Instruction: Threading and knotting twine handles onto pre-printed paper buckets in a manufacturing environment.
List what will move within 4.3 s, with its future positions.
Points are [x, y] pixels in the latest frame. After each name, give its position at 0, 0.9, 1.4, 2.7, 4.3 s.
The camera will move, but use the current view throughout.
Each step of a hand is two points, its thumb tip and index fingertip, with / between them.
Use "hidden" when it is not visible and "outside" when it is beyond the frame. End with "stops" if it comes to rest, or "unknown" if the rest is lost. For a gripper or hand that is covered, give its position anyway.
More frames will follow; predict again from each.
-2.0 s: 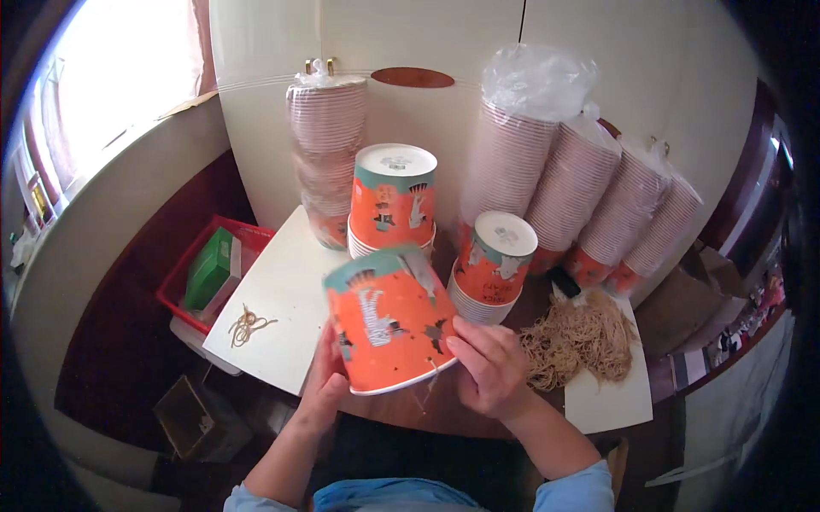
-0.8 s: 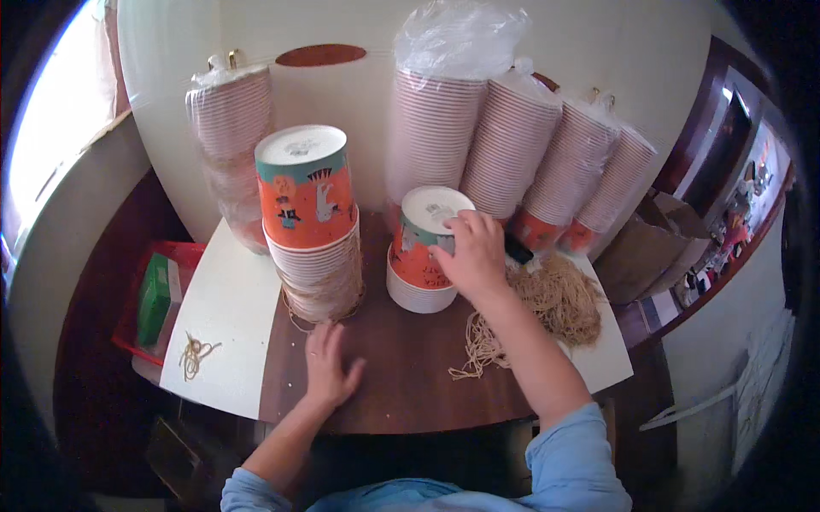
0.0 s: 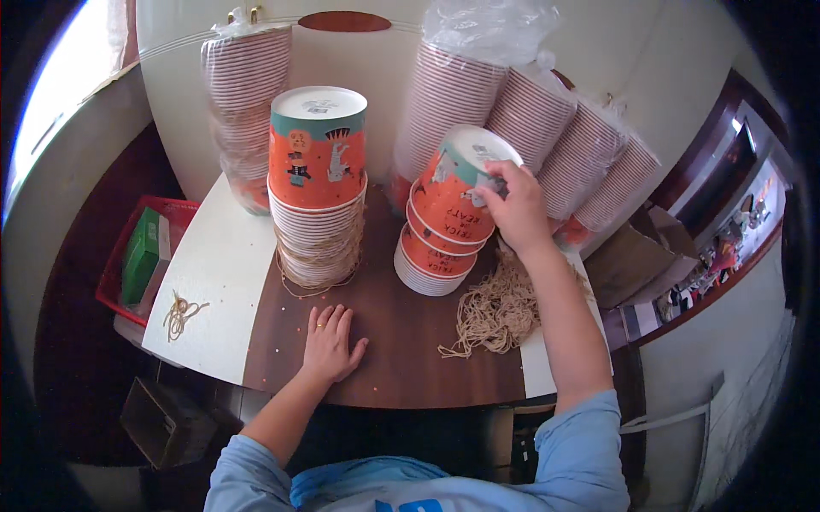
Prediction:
orange and teal printed paper bucket: [463, 183] [381, 316] [370, 337] [375, 333] [375, 333]
strand of tan twine: hidden hidden [461, 344] [556, 233] [500, 256]
left hand: [364, 340]/[348, 309] [337, 321]/[328, 289] [323, 335]/[322, 307] [373, 376]/[383, 366] [496, 269]/[489, 269]
right hand: [482, 190]/[492, 173] [438, 335]/[423, 332] [482, 342]/[482, 334] [569, 201]/[565, 202] [488, 285]/[478, 269]

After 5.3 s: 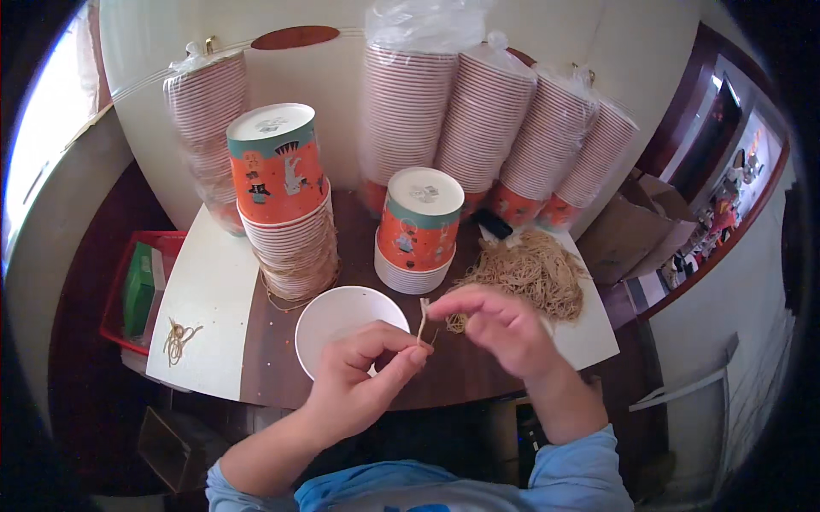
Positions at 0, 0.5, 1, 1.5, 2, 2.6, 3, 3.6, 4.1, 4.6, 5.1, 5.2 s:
orange and teal printed paper bucket: [351, 333] [351, 333] [351, 333] [351, 333] [351, 333] [351, 333] [351, 333] [351, 333] [351, 333] [351, 333] [389, 341] [389, 342]
strand of tan twine: [422, 330] [394, 366] [389, 375] [392, 394] [394, 396] [390, 403] [390, 402] [391, 398] [392, 396] [406, 387] [454, 360] [458, 361]
left hand: [421, 360]/[426, 355] [397, 375]/[394, 364] [393, 388]/[389, 379] [367, 393]/[385, 411] [378, 404]/[390, 412] [383, 418]/[381, 412] [380, 421]/[378, 410] [372, 402]/[387, 414] [381, 417]/[384, 417] [387, 412]/[390, 399] [346, 310]/[349, 298] [341, 320]/[341, 309]
right hand: [455, 327]/[440, 309] [401, 357]/[387, 354] [398, 375]/[386, 373] [404, 404]/[398, 395] [403, 411]/[399, 403] [396, 407]/[393, 403] [394, 414]/[391, 403] [402, 413]/[398, 407] [405, 415]/[398, 408] [413, 398]/[409, 391] [449, 345]/[449, 342] [451, 341]/[451, 338]

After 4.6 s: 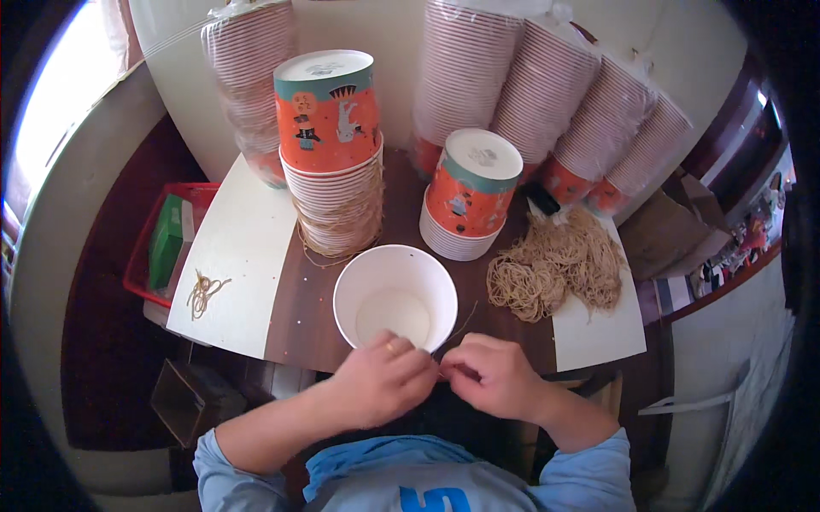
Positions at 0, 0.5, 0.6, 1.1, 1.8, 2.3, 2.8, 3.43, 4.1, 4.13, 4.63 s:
orange and teal printed paper bucket: [395, 301] [428, 307] [429, 308] [427, 318] [426, 317] [427, 317] [429, 315] [419, 299] [407, 274] stops
strand of tan twine: [446, 358] [500, 333] [504, 335] [388, 312] [374, 317] [370, 316] [370, 318] [412, 289] [397, 345] [398, 345] [417, 342]
left hand: [423, 383]/[429, 369] [388, 270]/[391, 259] [381, 281]/[382, 269] [357, 324]/[360, 318] [358, 325]/[360, 318] [358, 326]/[359, 317] [361, 326]/[364, 314] [348, 346]/[352, 352] [380, 374]/[381, 374] [382, 375]/[382, 375] [403, 368]/[411, 340]
right hand: [452, 371]/[449, 362] [496, 317]/[496, 315] [500, 313]/[500, 310] [388, 311]/[390, 310] [383, 317]/[383, 316] [380, 314]/[379, 312] [378, 316]/[377, 315] [442, 328]/[435, 313] [403, 362]/[402, 357] [402, 360]/[402, 356] [414, 370]/[415, 364]

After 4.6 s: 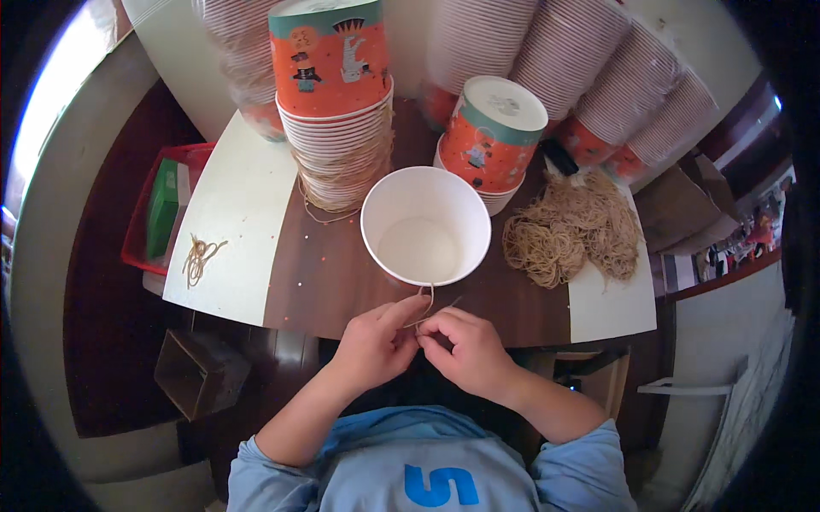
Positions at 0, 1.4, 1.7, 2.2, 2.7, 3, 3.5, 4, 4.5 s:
strand of tan twine: [428, 307] [403, 306] stops
left hand: [413, 336]/[422, 306] [397, 316]/[399, 314] [398, 318]/[400, 314] [396, 322]/[397, 311] [389, 323]/[391, 313] [388, 319]/[386, 311] [383, 312]/[382, 304] [394, 318]/[391, 299] [394, 308]/[397, 297]
right hand: [424, 339]/[426, 332] [411, 314]/[395, 309] [419, 304]/[399, 302] [412, 309]/[399, 304] [413, 311]/[398, 306] [409, 304]/[394, 297] [415, 302]/[403, 300] [410, 307]/[401, 304] [417, 304]/[409, 303]

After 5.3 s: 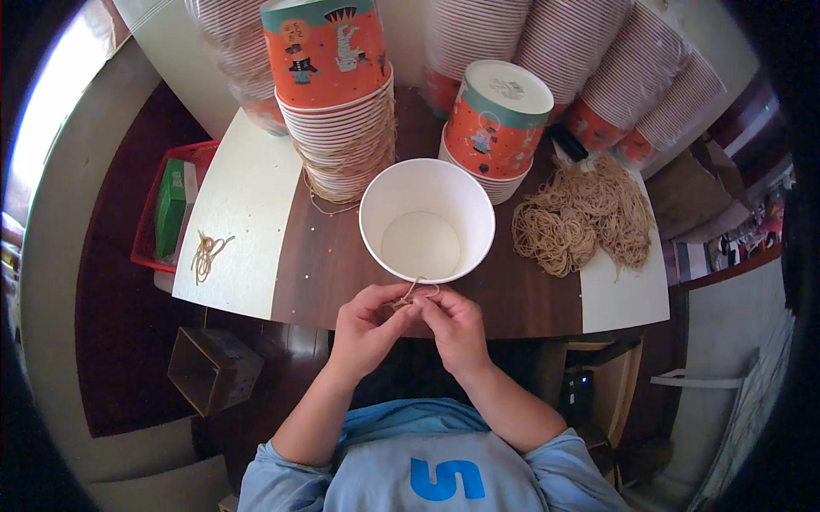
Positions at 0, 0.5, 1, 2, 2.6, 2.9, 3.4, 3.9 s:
orange and teal printed paper bucket: [427, 220] [427, 220] [427, 220] [427, 220] [395, 256] [438, 265] [453, 258] [453, 258]
strand of tan twine: [411, 294] [410, 295] [408, 295] [408, 317] [426, 350] [381, 310] [426, 228] [430, 259]
left hand: [407, 302]/[411, 289] [399, 306]/[403, 302] [399, 306]/[405, 307] [395, 347]/[402, 341] [390, 408]/[405, 404] [259, 322]/[258, 323] [425, 240]/[429, 265] [394, 277]/[408, 299]
right hand: [419, 298]/[410, 297] [425, 298]/[418, 297] [420, 297]/[413, 298] [430, 327]/[433, 308] [450, 309]/[451, 301] [509, 301]/[505, 292] [401, 294]/[391, 225] [458, 241]/[453, 244]

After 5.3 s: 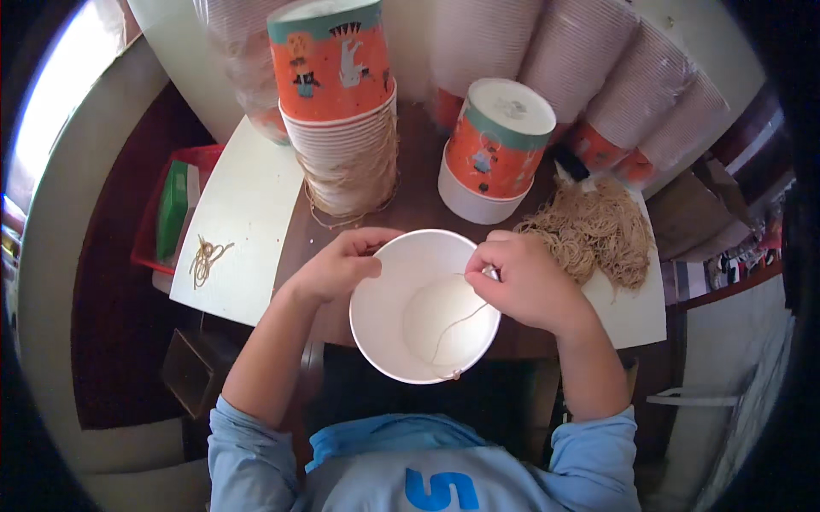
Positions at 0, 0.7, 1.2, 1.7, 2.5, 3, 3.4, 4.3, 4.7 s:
orange and teal printed paper bucket: [424, 306] [431, 326] [420, 327] [425, 325] [458, 307] [457, 307] [458, 307] [448, 257] [443, 265]
strand of tan twine: [455, 323] [466, 344] [455, 345] [450, 336] [483, 309] [422, 287] [410, 285] [410, 307] [419, 324]
left hand: [378, 267]/[406, 238] [395, 266]/[401, 262] [398, 261]/[396, 265] [401, 273]/[389, 267] [399, 296]/[395, 284] [380, 293]/[389, 288] [381, 293]/[390, 287] [392, 332]/[398, 329] [381, 312]/[394, 316]
right hand: [478, 276]/[479, 272] [490, 290]/[494, 287] [480, 300]/[484, 294] [477, 295]/[481, 294] [466, 263]/[467, 258] [419, 288]/[423, 285] [417, 287]/[422, 285] [430, 295]/[420, 284] [449, 336]/[438, 323]

